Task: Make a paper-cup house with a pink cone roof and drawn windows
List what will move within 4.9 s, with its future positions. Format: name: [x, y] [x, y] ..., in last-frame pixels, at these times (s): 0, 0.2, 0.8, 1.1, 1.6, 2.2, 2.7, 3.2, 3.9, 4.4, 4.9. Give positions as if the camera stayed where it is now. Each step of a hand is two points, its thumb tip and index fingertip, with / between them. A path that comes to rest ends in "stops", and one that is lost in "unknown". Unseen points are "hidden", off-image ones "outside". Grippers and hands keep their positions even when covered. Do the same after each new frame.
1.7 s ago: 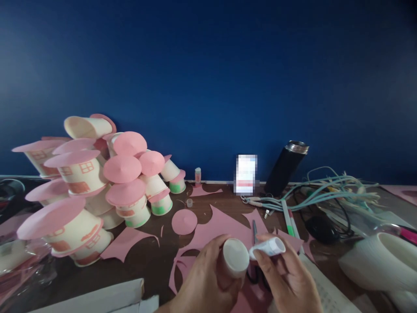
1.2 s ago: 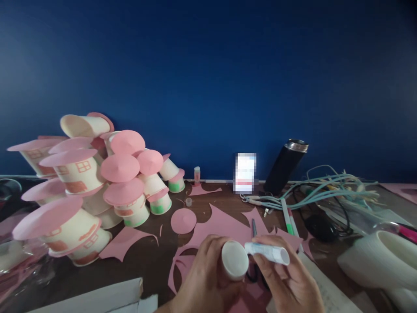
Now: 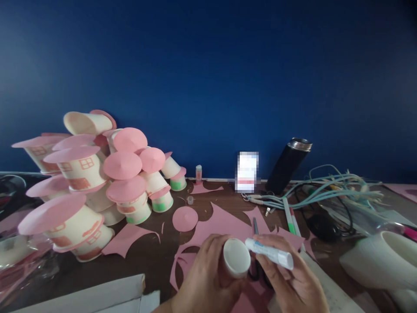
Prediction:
white glue stick: [269, 253] [273, 253] [268, 244] [264, 247] [267, 249] [267, 249] [266, 251] [267, 249] [266, 246] [271, 251] [266, 252]
left hand: [236, 279]/[235, 244] [236, 278]/[236, 245] [234, 275]/[232, 238] [235, 284]/[235, 250] [233, 287]/[235, 246] [231, 279]/[223, 230] [227, 281]/[233, 254] [235, 298]/[234, 247] [230, 278]/[235, 253] [229, 276]/[237, 250] [233, 279]/[237, 254]
right hand: [261, 256]/[257, 242] [264, 257]/[261, 240] [262, 247]/[258, 241] [259, 248]/[257, 253] [262, 252]/[258, 253] [263, 253]/[259, 244] [262, 253]/[256, 246] [262, 250]/[258, 252] [258, 247]/[258, 250] [267, 251]/[264, 251] [257, 252]/[260, 256]

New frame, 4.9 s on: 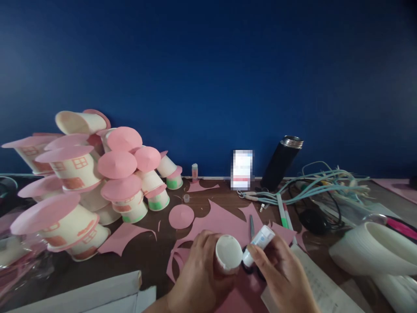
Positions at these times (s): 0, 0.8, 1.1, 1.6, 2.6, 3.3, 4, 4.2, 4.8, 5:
white glue stick: [258, 245] [249, 241] [261, 236] [262, 245] [262, 289] [271, 273] [264, 242] [263, 243] [263, 247] [258, 249]
left hand: [227, 272]/[231, 248] [226, 273]/[230, 245] [227, 270]/[231, 245] [226, 270]/[232, 247] [222, 271]/[230, 245] [224, 270]/[230, 246] [227, 265]/[228, 237] [228, 268]/[229, 238] [223, 266]/[224, 232] [225, 268]/[228, 238]
right hand: [249, 245]/[253, 249] [243, 234]/[248, 245] [256, 231]/[259, 244] [256, 244]/[256, 249] [251, 278]/[249, 277] [259, 265]/[260, 273] [259, 238]/[261, 253] [257, 240]/[257, 250] [258, 244]/[258, 252] [252, 242]/[255, 256]

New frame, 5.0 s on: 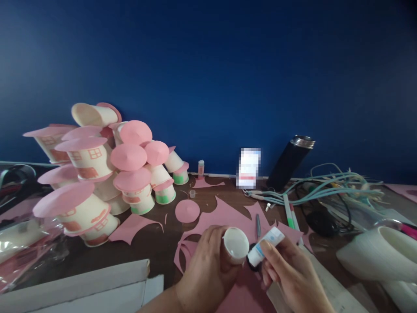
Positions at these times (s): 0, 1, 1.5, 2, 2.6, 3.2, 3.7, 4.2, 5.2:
white glue stick: [265, 246] [271, 236] [268, 236] [271, 237] [266, 232] [274, 237] [269, 228] [250, 232] [248, 234]
left hand: [231, 263]/[234, 234] [232, 263]/[235, 235] [233, 263]/[236, 235] [234, 262]/[237, 236] [231, 261]/[236, 234] [232, 262]/[234, 238] [223, 259]/[233, 229] [220, 263]/[232, 227] [229, 255]/[232, 230]
right hand: [260, 239]/[262, 253] [267, 232]/[270, 248] [262, 235]/[263, 244] [265, 240]/[263, 235] [262, 234]/[262, 246] [270, 238]/[267, 233] [262, 234]/[255, 216] [243, 239]/[236, 215] [244, 239]/[237, 223]

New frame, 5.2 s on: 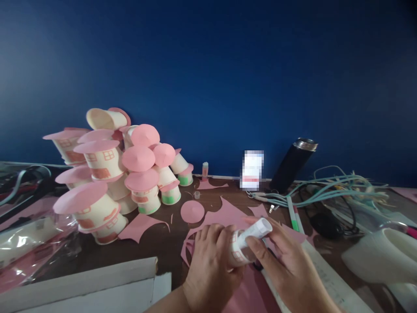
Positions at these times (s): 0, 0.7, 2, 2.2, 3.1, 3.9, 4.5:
white glue stick: [253, 233] [277, 223] [266, 227] [265, 226] [269, 228] [267, 229] [263, 228]
left hand: [234, 254]/[237, 230] [237, 265]/[242, 236] [240, 262]/[241, 235] [238, 261]/[239, 233] [235, 255]/[234, 228] stops
right hand: [249, 237]/[243, 222] [273, 227]/[269, 217] [265, 228]/[264, 234] [264, 228]/[262, 232] [268, 230]/[264, 219] [268, 230]/[261, 227] [263, 231]/[256, 211]

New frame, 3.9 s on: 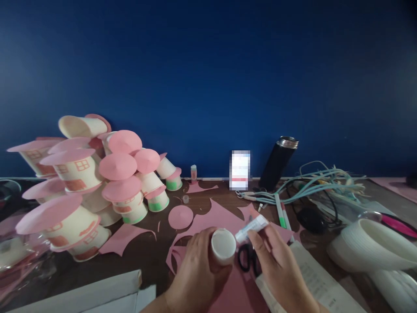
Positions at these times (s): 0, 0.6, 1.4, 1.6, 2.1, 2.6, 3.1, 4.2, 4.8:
white glue stick: [251, 230] [248, 229] [248, 230] [249, 230] [252, 231] [251, 235] [254, 243] [229, 237] [229, 237]
right hand: [251, 231]/[246, 228] [246, 232]/[242, 212] [245, 233]/[243, 234] [244, 234]/[242, 230] [248, 233]/[247, 223] [248, 238]/[247, 229] [248, 246]/[248, 240] [230, 242]/[221, 226] [229, 243]/[225, 233]

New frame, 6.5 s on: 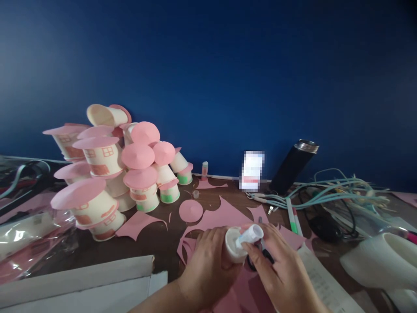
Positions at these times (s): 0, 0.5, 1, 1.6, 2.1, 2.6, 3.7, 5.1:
white glue stick: [250, 236] hidden [299, 214] [304, 213] [310, 213] stops
pink paper cone roof: [191, 210] [191, 210] [191, 210] [191, 210] [191, 210] [201, 210] [211, 191] [219, 213]
left hand: [235, 259]/[235, 236] [233, 259]/[235, 236] [236, 265]/[235, 234] [243, 272]/[224, 215] [180, 204]/[184, 203] [197, 221]/[199, 225] [199, 205]/[206, 201] [212, 218]/[209, 220]
right hand: [248, 240]/[243, 232] [282, 223]/[278, 207] [283, 209]/[289, 200] unknown

